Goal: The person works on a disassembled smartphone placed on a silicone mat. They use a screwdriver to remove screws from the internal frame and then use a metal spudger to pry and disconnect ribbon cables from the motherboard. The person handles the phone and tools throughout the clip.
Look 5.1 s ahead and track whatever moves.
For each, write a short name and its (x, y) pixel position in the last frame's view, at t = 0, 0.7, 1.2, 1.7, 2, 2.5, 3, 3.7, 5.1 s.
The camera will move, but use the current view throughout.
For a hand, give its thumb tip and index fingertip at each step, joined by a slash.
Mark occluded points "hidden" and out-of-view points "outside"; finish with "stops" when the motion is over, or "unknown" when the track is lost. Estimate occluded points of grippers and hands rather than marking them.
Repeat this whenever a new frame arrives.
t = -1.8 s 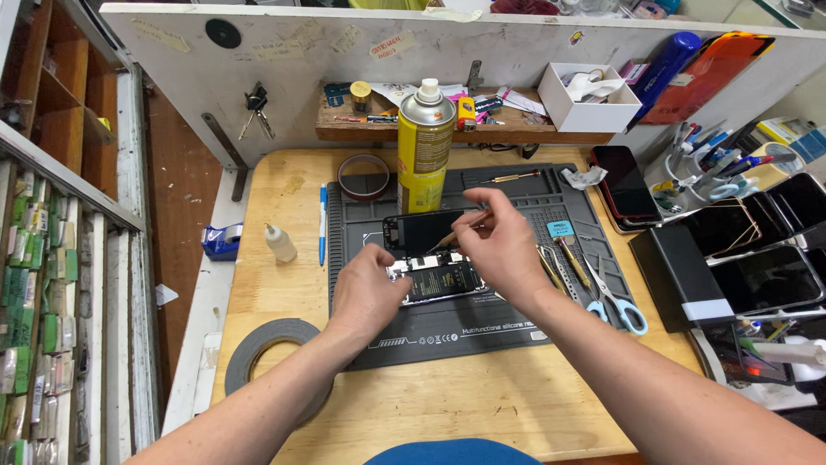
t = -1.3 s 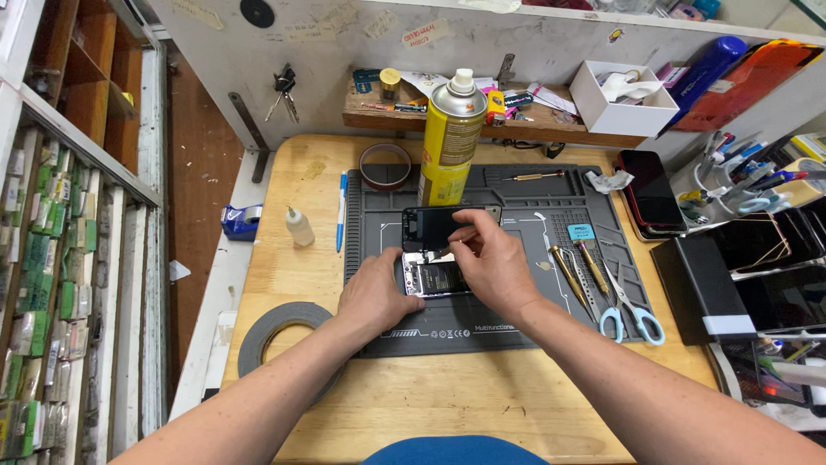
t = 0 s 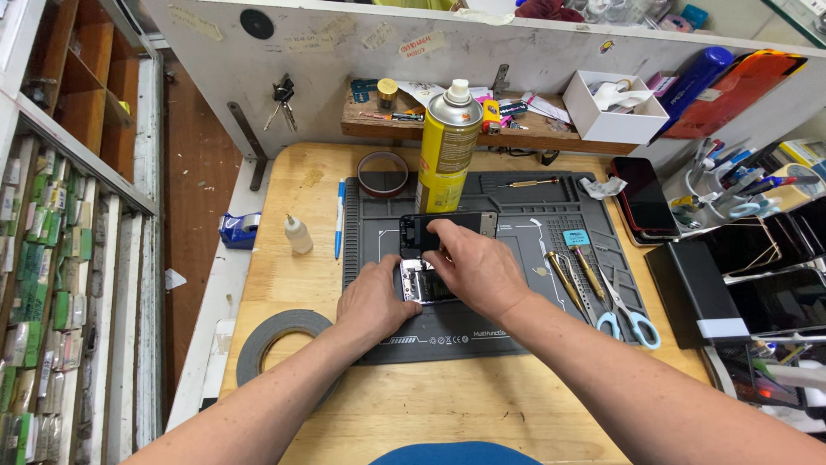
gold precision screwdriver with red cap: hidden hidden hidden hidden (497, 259) (509, 287) (531, 269) (521, 254) (458, 267)
right hand: (430, 256)/(435, 230) (438, 248)/(438, 224) (429, 243)/(430, 216) (439, 249)/(436, 221) (491, 260)/(499, 219) (511, 280)/(509, 248) (535, 259)/(537, 225) (509, 263)/(487, 251) (458, 281)/(440, 262)

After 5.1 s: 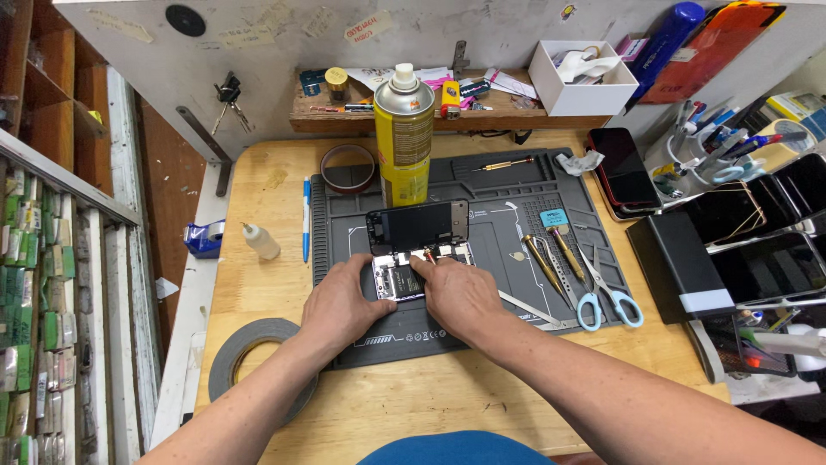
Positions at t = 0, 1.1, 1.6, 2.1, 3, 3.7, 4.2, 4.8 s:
gold precision screwdriver with red cap: (432, 262) (487, 256) (514, 256) (495, 268) (602, 215) (592, 215) stops
left hand: (392, 309)/(368, 260) (429, 306)/(415, 271) (468, 283)/(460, 304) (484, 271)/(484, 280) (501, 272)/(502, 280) (512, 268)/(513, 279) (519, 259)/(521, 268) (553, 214)/(556, 216)
right hand: (433, 277)/(415, 258) (482, 270)/(468, 252) (489, 246)/(508, 202) (494, 274)/(489, 271) (596, 222)/(597, 214) (585, 219)/(586, 216) (578, 217)/(574, 224) (579, 216)/(564, 220)

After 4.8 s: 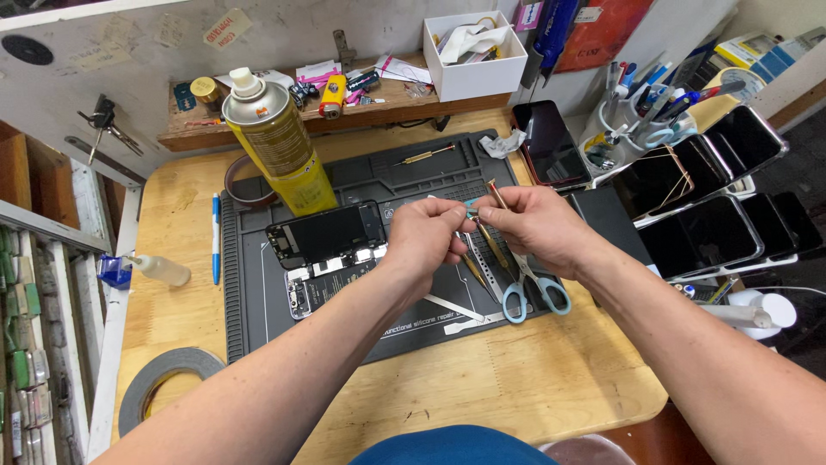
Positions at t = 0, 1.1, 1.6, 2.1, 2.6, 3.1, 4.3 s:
gold precision screwdriver with red cap: (499, 200) (544, 192) (532, 201) (524, 207) (450, 218) (410, 233) (434, 249)
left hand: (459, 210)/(466, 211) (464, 293)/(466, 298) (463, 299)/(463, 305) (456, 277)/(458, 270) (417, 249)/(412, 243) (370, 261)/(367, 260) (255, 256)/(252, 253)
right hand: (483, 210)/(471, 215) (537, 182)/(527, 202) (521, 193)/(517, 210) (531, 174)/(527, 202) (447, 186)/(449, 221) (409, 199)/(414, 232) (421, 230)/(434, 257)

